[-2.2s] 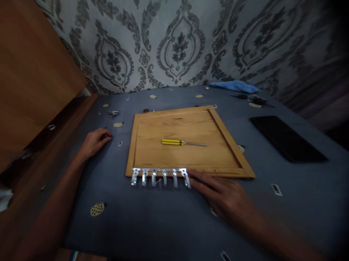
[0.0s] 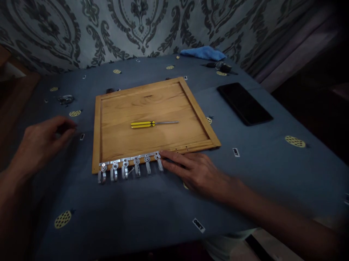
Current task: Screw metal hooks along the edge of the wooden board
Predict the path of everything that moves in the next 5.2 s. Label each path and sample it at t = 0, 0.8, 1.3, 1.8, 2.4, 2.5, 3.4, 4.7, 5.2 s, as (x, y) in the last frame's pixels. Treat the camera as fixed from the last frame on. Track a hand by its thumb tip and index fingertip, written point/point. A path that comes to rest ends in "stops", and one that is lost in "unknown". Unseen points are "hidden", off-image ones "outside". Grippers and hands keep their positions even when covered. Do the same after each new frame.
small metal screw: hidden (157, 150) (157, 151) hidden hidden hidden hidden hidden (165, 140)
left hand: (74, 128)/(74, 128) (155, 146)/(156, 149) (158, 147)/(159, 152) (160, 175)/(159, 146) (158, 168)/(156, 142) (159, 169)/(156, 144) (160, 171)/(155, 149) stops
right hand: (179, 166)/(159, 162) (179, 166)/(159, 162) (178, 166)/(160, 161) (176, 166)/(160, 161) (175, 167)/(161, 163) (176, 166)/(160, 161) (168, 146)/(160, 147) (168, 142)/(167, 147) (171, 140)/(167, 143)

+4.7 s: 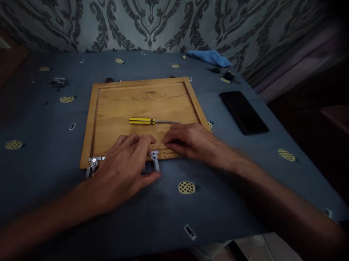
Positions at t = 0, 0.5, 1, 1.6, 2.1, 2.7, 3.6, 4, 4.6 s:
small metal screw: hidden (164, 140) (153, 151) (153, 152) (154, 152) (154, 152) stops
left hand: (156, 171)/(154, 147) (156, 170)/(154, 148) (156, 171)/(154, 152) (155, 170)/(153, 154) (155, 170)/(153, 152) (157, 171)/(155, 147) (156, 160)/(157, 151) (156, 149)/(154, 153) (156, 148)/(151, 155)
right hand: (167, 142)/(165, 147) (171, 140)/(165, 143) (157, 154)/(153, 149) (154, 152)/(152, 151) (154, 155)/(149, 156) (166, 167)/(157, 162) (167, 167)/(156, 162) stops

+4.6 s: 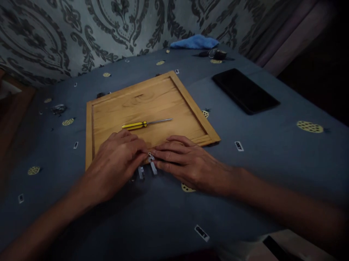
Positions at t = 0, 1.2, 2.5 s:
left hand: (148, 151)/(145, 159) (142, 143)/(150, 145) (152, 173)/(152, 144)

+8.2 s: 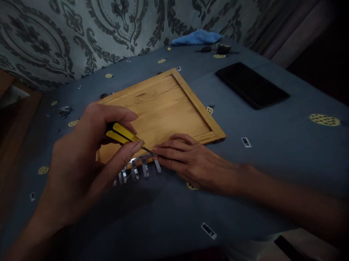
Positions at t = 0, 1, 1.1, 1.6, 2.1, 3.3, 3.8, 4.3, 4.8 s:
yellow-handled screwdriver: (132, 138) (138, 131) (138, 132) (139, 135) (139, 136) (134, 138) (133, 129) (137, 135) (145, 139)
left hand: (133, 142)/(141, 119) (144, 139)/(146, 101) (145, 141)/(148, 103) (145, 145)/(151, 110) (147, 142)/(151, 110) (139, 142)/(143, 121) (134, 129)/(125, 125) (135, 143)/(135, 137) (150, 182)/(148, 148)

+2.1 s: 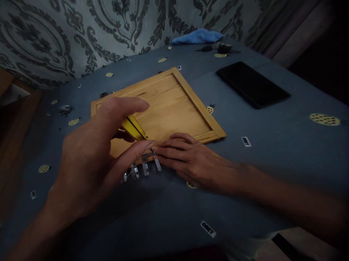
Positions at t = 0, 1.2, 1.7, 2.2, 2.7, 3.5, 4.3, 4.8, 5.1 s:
yellow-handled screwdriver: (140, 134) (134, 136) (133, 128) (137, 134) (145, 138) (145, 138) (145, 138) (138, 141) (122, 131)
left hand: (148, 141)/(152, 108) (140, 141)/(144, 119) (134, 128)/(126, 124) (136, 142)/(135, 136) (151, 181)/(149, 147) (147, 173)/(148, 144) (122, 143)/(128, 144) (130, 149)/(127, 148) (116, 131)/(112, 128)

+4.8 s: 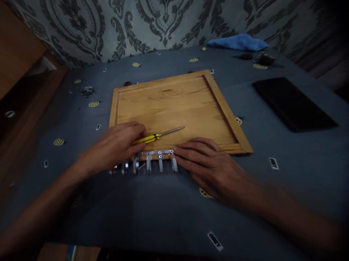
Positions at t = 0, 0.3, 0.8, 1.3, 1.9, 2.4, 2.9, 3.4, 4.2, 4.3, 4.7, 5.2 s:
yellow-handled screwdriver: (156, 136) (148, 122) (138, 128) (145, 131) (151, 133) (152, 133) (153, 132) (152, 134) stops
left hand: (146, 142)/(143, 140) (143, 121)/(138, 117) (144, 121)/(142, 109) (151, 125)/(151, 117) (149, 134)/(171, 108) unknown

